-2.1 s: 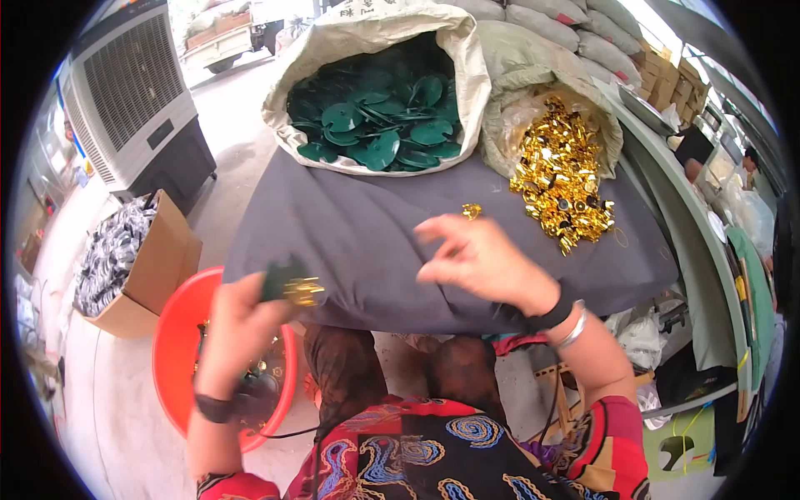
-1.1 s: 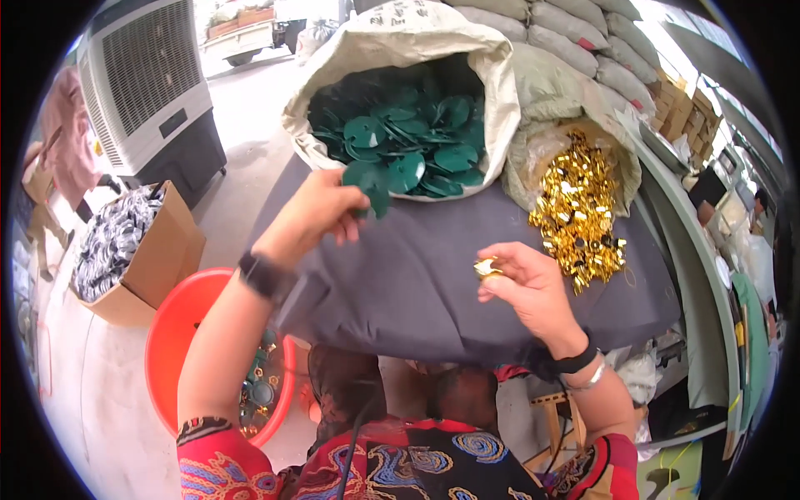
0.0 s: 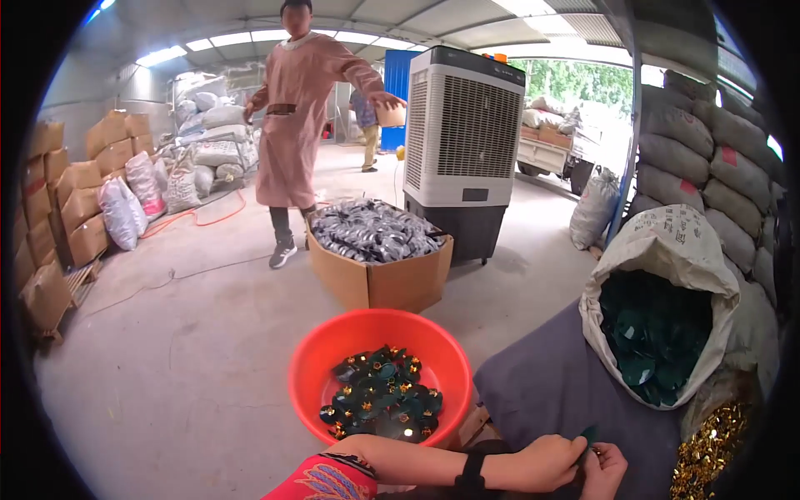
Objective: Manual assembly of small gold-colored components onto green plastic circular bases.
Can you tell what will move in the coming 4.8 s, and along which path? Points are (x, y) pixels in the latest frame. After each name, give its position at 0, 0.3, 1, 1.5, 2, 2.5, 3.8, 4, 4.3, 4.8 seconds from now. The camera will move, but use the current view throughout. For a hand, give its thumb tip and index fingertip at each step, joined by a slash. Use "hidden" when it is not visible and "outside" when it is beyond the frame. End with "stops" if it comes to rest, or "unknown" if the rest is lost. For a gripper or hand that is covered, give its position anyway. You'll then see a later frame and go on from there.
green plastic disc: (586, 439) (572, 437) (577, 464) (429, 349) hidden hidden hidden hidden hidden hidden
small gold cap: (599, 446) (587, 443) (588, 459) (432, 361) hidden hidden hidden hidden hidden hidden
green plastic disc: hidden hidden hidden hidden hidden (621, 379) (596, 457) (593, 460) (594, 461) (504, 383)
small gold cap: hidden hidden hidden hidden hidden hidden (598, 476) (595, 476) (592, 474) (502, 401)
left hand: (572, 468)/(575, 452) (572, 453)/(568, 439) (571, 468)/(565, 457) (431, 334)/(434, 326) (608, 341)/(629, 325) (614, 366)/(634, 357) (583, 466)/(596, 450) (579, 469)/(594, 454) (574, 475)/(596, 458) (491, 397)/(507, 384)
right hand: (588, 450)/(586, 447) (585, 452)/(592, 435) (577, 462)/(588, 444) (635, 473)/(645, 462) (665, 472)/(673, 457) (672, 470)/(674, 462) (589, 484)/(607, 467) (587, 484)/(604, 467) (585, 480)/(599, 467) (593, 472)/(602, 456)

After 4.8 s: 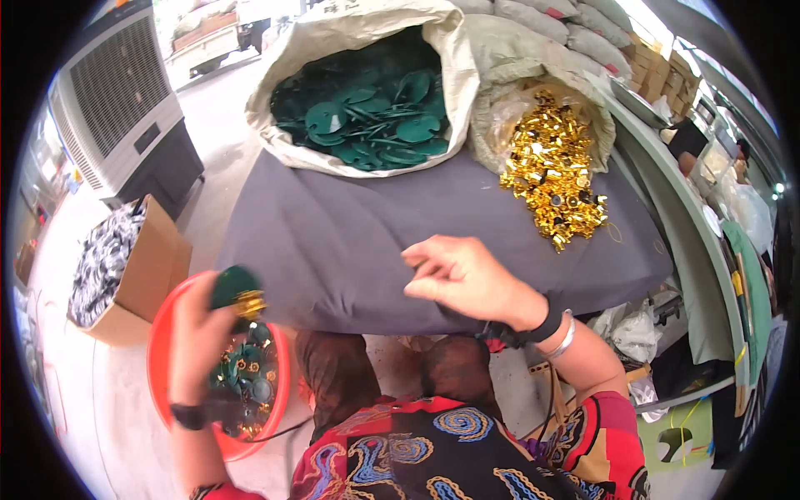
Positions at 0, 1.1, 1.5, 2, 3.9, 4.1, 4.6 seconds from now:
left hand: (235, 314)/(239, 285) (285, 242)/(280, 249) (296, 242)/(289, 244) (288, 259)/(283, 258) (274, 258)/(270, 252) (277, 258)/(274, 251) (279, 257)/(277, 250)

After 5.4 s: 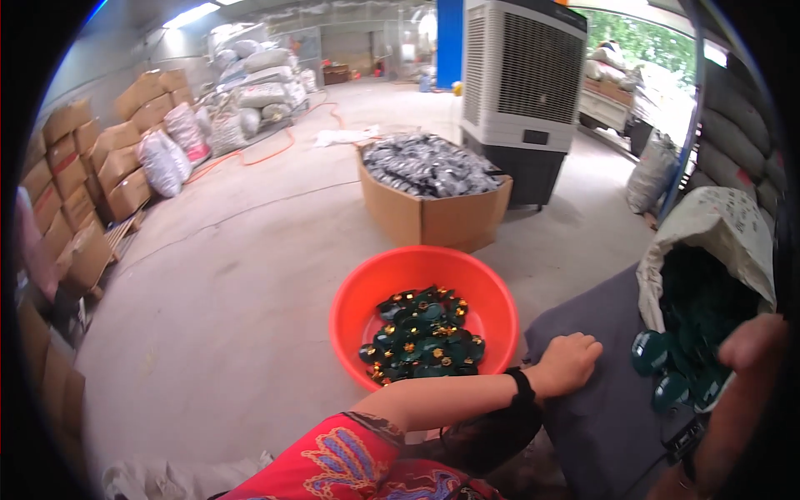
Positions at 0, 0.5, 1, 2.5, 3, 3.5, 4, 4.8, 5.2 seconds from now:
left hand: (590, 361)/(592, 356) (599, 363)/(600, 355) (601, 350)/(599, 347) (592, 363)/(593, 354) (589, 379)/(589, 374) (589, 360)/(591, 355) (590, 368)/(595, 361) (587, 367)/(594, 359) (585, 360)/(591, 356)
right hand: (692, 440)/(777, 273) (545, 362)/(541, 237) (431, 358)/(354, 269) (662, 302)/(684, 171) unknown

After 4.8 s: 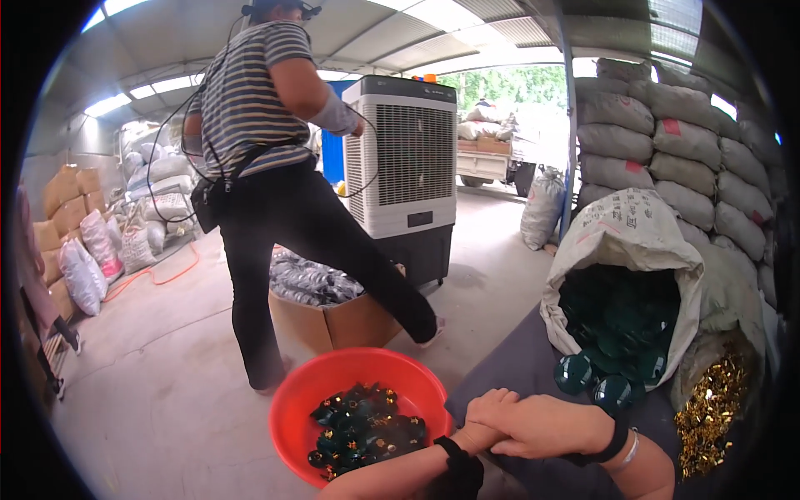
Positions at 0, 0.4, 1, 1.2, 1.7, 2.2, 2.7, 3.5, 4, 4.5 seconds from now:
green plastic disc: (574, 372) (574, 372) (574, 372) (574, 372) (574, 372) (574, 372) (574, 372) (574, 372) (569, 373) (571, 411)
left hand: (515, 410)/(518, 401) (509, 405)/(513, 400) (507, 407)/(511, 404) (500, 402)/(504, 398) (504, 403)/(506, 402) (502, 401)/(504, 400) (498, 403)/(503, 402) (511, 391)/(510, 387) (562, 371)/(552, 357) (569, 413)/(564, 401)
right hand: (495, 449)/(477, 421) (541, 495)/(536, 462) (576, 482)/(577, 464) (569, 473)/(572, 455) (571, 483)/(573, 466) (575, 483)/(577, 466) (575, 492)/(577, 474) (577, 482)/(577, 465) (621, 477)/(624, 466) (677, 422)/(676, 417)

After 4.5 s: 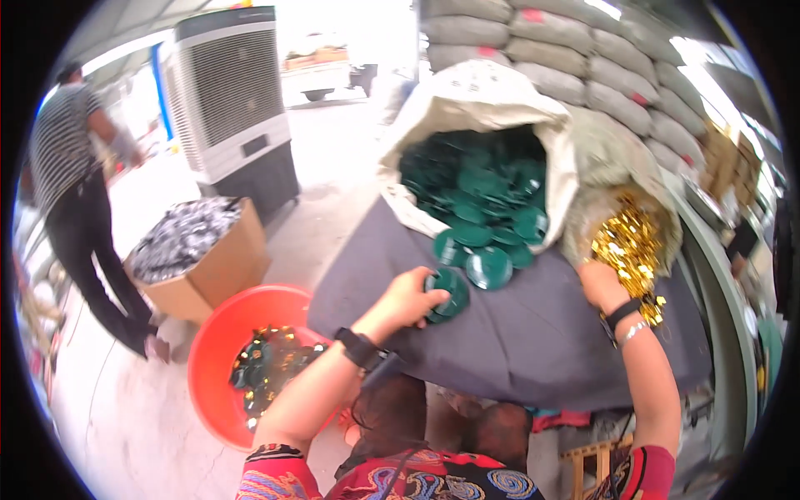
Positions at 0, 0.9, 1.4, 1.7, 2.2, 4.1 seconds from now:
small gold cap: hidden (543, 305) (501, 334) stops
left hand: (446, 295)/(437, 284) (449, 301)/(439, 290) (452, 307)/(444, 298) (450, 307)/(442, 298) (449, 308)/(441, 300) (446, 308)/(437, 303)
right hand: (584, 281)/(581, 276) (543, 319)/(543, 300) (500, 348)/(497, 329) stops

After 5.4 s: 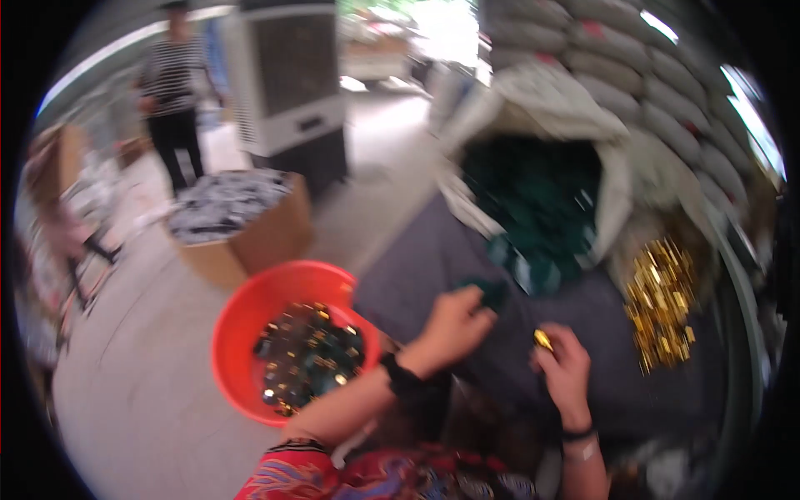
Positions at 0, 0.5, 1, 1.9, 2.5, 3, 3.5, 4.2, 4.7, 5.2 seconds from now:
green plastic disc: (488, 295) (504, 347) (497, 353) hidden hidden hidden hidden hidden hidden hidden
small gold cap: (542, 340) (521, 362) (505, 364) hidden hidden hidden hidden hidden hidden hidden
green plastic disc: (468, 290) (468, 290) (468, 290) (468, 290) (477, 302) (516, 340) (520, 354) (511, 353) hidden hidden
small gold cap: hidden hidden hidden hidden hidden (574, 361) (539, 369) (517, 369) hidden hidden
left hand: (493, 315)/(490, 305) (498, 366)/(499, 357) (489, 372)/(486, 364) (351, 293)/(358, 272) (473, 302)/(468, 275) (515, 354)/(513, 343) (515, 371)/(516, 359) (494, 382)/(507, 366) (298, 280)/(298, 259) (497, 248)/(487, 235)
right hand: (540, 354)/(542, 336) (516, 374)/(525, 349) (506, 372)/(514, 348) (635, 353)/(646, 348) (621, 356)/(630, 343) (570, 372)/(574, 352) (532, 380)/(542, 358) (506, 377)/(506, 369) (623, 351)/(637, 333) (616, 352)/(627, 338)

